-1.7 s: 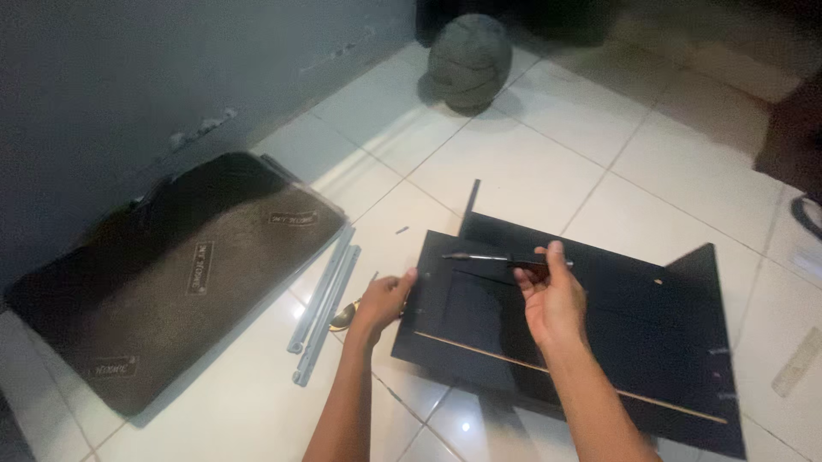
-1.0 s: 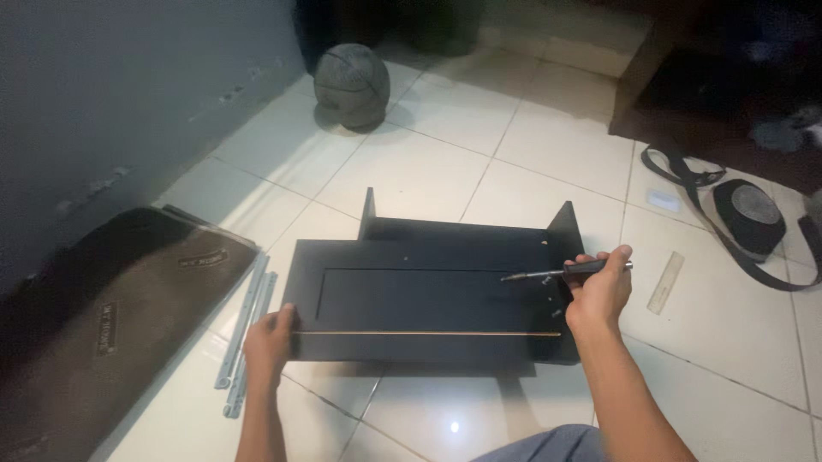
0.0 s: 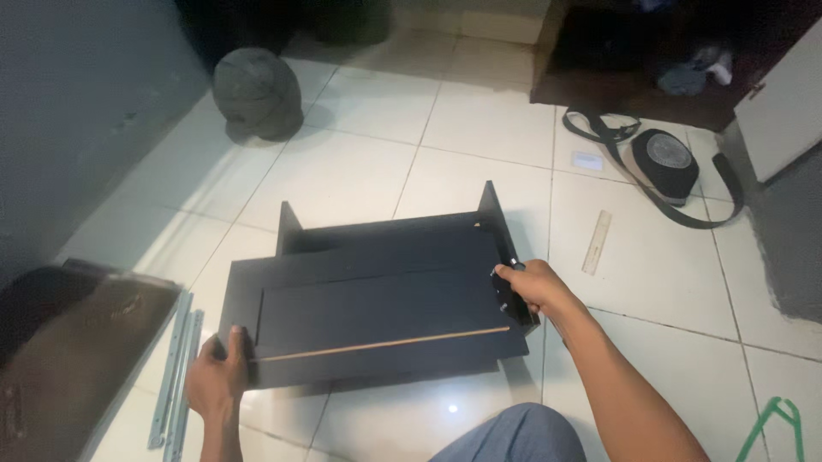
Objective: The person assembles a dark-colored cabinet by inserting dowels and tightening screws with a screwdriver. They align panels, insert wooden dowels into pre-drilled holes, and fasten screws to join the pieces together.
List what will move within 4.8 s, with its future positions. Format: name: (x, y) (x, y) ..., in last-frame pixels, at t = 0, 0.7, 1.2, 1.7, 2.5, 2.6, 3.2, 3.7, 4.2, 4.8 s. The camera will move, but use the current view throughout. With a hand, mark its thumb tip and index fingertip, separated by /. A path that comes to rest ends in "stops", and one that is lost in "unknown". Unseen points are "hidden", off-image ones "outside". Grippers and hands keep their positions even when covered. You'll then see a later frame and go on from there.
black-handled screwdriver: (524, 276) (545, 270) (547, 237) (543, 235) (531, 227) (535, 227) (533, 230) (528, 229) stops
silver screw: (493, 272) (493, 272) (493, 272) (511, 270) (511, 269) hidden hidden hidden hidden hidden
left hand: (239, 334)/(213, 341) (331, 298)/(295, 285) (503, 283)/(498, 264) (508, 282)/(505, 270) stops
right hand: (497, 266)/(516, 289) (527, 257)/(530, 273) (552, 210)/(550, 204) (548, 208)/(551, 205) (507, 216)/(537, 227) (511, 217)/(538, 228) (519, 225)/(545, 206) (513, 220)/(531, 218) (525, 212)/(548, 212) (520, 221)/(529, 209)

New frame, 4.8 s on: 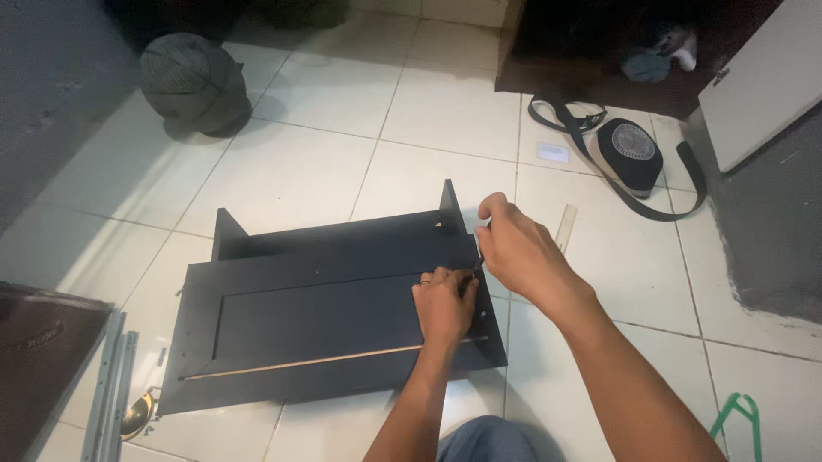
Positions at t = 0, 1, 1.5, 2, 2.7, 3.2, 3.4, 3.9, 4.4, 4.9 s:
left hand: (473, 282)/(469, 275) (475, 282)/(469, 274) (474, 282)/(471, 275) (472, 282)/(470, 276) (473, 283)/(470, 275) (473, 281)/(469, 275) (472, 284)/(468, 275) (476, 283)/(472, 269) (475, 283)/(472, 272) (473, 241)/(494, 204)
right hand: (479, 227)/(489, 213) (472, 217)/(473, 216) (480, 195)/(486, 227) (508, 207)/(495, 234) (487, 208)/(496, 224) (477, 212)/(497, 219) (489, 211)/(484, 229) (475, 211)/(483, 223) (474, 236)/(493, 232) (480, 244)/(499, 236)

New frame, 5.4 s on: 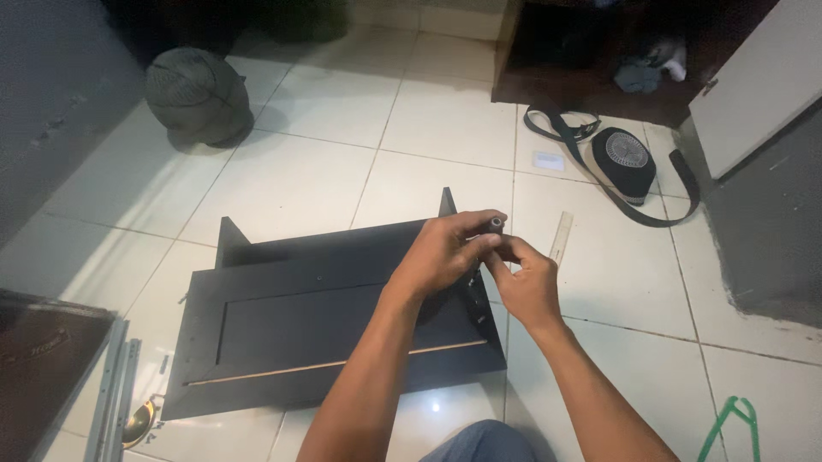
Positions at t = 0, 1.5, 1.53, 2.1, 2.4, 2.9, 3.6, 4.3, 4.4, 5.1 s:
black-handled screwdriver: (488, 240) (486, 236) (486, 237) (489, 238) (486, 238) (490, 238) (493, 233) (507, 234) (515, 235) (511, 261)
silver screw: (470, 281) (470, 281) (470, 281) (470, 281) (470, 281) hidden hidden (469, 281) (470, 281) (436, 291)
left hand: (498, 239)/(501, 215) (503, 240)/(498, 219) (503, 241)/(496, 221) (507, 240)/(493, 222) (506, 242)/(492, 221) (512, 242)/(487, 227) (508, 240)/(497, 207) (471, 293)/(472, 278) (472, 289)/(471, 278) (443, 295)/(425, 298)
right hand: (486, 252)/(488, 243) (487, 255)/(482, 242) (485, 255)/(483, 241) (487, 253)/(485, 247) (484, 252)/(488, 240) (482, 256)/(487, 243) (488, 251)/(495, 233) (503, 239)/(512, 220) (510, 237)/(519, 221) (505, 269)/(514, 250)

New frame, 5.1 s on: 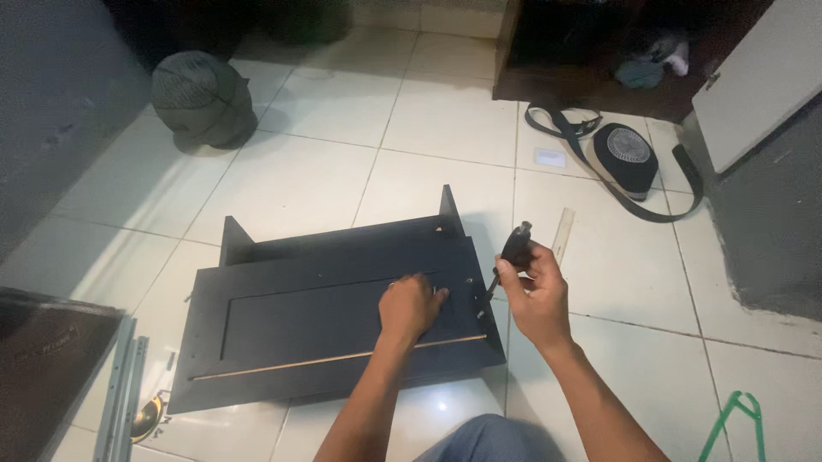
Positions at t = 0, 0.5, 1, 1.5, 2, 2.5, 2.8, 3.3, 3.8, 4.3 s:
black-handled screwdriver: (509, 258) (509, 267) (497, 273) (504, 271) (502, 270) (497, 272) stops
left hand: (443, 293)/(426, 296) (444, 291)/(441, 289) (457, 274)/(460, 265) (505, 277)/(512, 248) (511, 276)/(515, 246) (516, 277)/(495, 266) (518, 281)/(509, 257) (520, 274)/(492, 263) (511, 275)/(496, 256) (519, 272)/(491, 257)
right hand: (503, 266)/(512, 247) (504, 274)/(514, 257) (489, 287)/(495, 269) (501, 288)/(500, 266) (497, 284)/(502, 274) (493, 287)/(502, 277) (499, 286)/(499, 274) (492, 283)/(499, 273) (496, 286)/(492, 281) (495, 282)/(500, 270)

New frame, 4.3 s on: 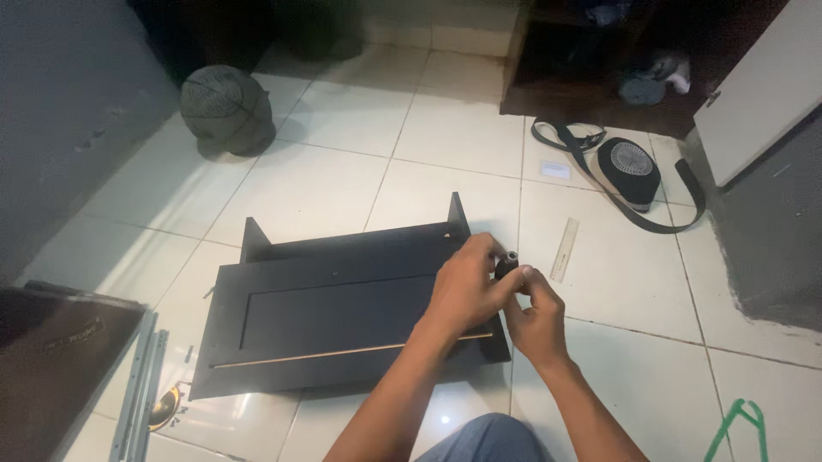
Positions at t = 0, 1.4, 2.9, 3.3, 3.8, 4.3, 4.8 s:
black-handled screwdriver: (503, 271) (507, 267) (506, 267) (508, 266) (508, 264) (517, 267) (552, 263)
silver screw: hidden hidden hidden hidden hidden (483, 311) (444, 278)
left hand: (527, 273)/(500, 258) (524, 271)/(512, 249) (527, 272)/(504, 263) (523, 272)/(512, 248) (522, 268)/(509, 242) (484, 324)/(489, 307) (448, 281)/(442, 280)
right hand: (503, 283)/(508, 272) (504, 283)/(511, 269) (502, 286)/(513, 258) (501, 285)/(508, 274) (501, 282)/(507, 266) (512, 277)/(518, 255) (541, 269)/(552, 252)

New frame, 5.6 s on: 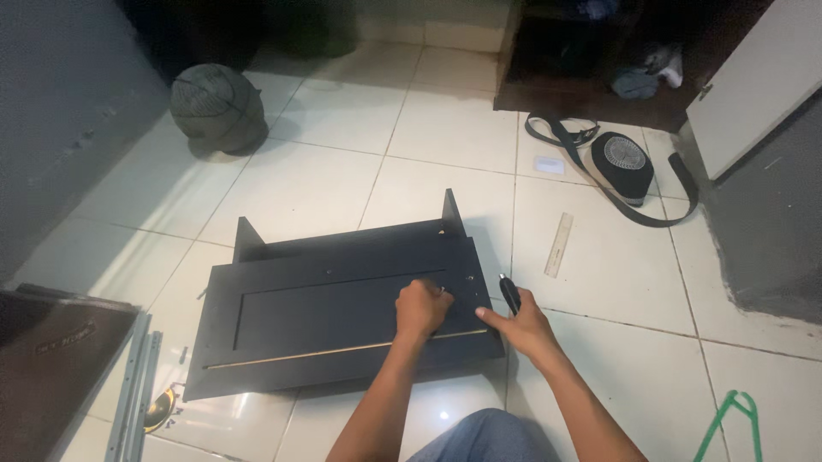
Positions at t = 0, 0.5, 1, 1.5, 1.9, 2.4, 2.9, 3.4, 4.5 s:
black-handled screwdriver: (514, 302) (506, 276) (511, 274) (512, 298) (511, 284) (446, 260) (198, 357) (169, 408) (200, 371)
dark grooved drawer front panel: (344, 314) (347, 316) (348, 315) (346, 312) (349, 317) (361, 305) stops
silver screw: (443, 290) (442, 291) (443, 291) (441, 288) (434, 296) (328, 303) hidden hidden hidden
silver screw: hidden hidden hidden hidden (429, 293) (328, 295) hidden hidden hidden
left hand: (447, 298)/(439, 296) (446, 301)/(438, 298) (447, 300)/(439, 298) (444, 296)/(436, 293) (434, 296)/(435, 302) (327, 297)/(336, 296) (170, 348)/(186, 341) (160, 396)/(165, 389) (167, 378)/(157, 378)
right hand: (479, 311)/(512, 292) (466, 284)/(518, 269) (487, 270)/(517, 266) (476, 312)/(520, 277) (474, 289)/(524, 269) (434, 260)/(451, 266) (173, 372)/(194, 362) (146, 418)/(166, 413) (189, 380)/(206, 383)

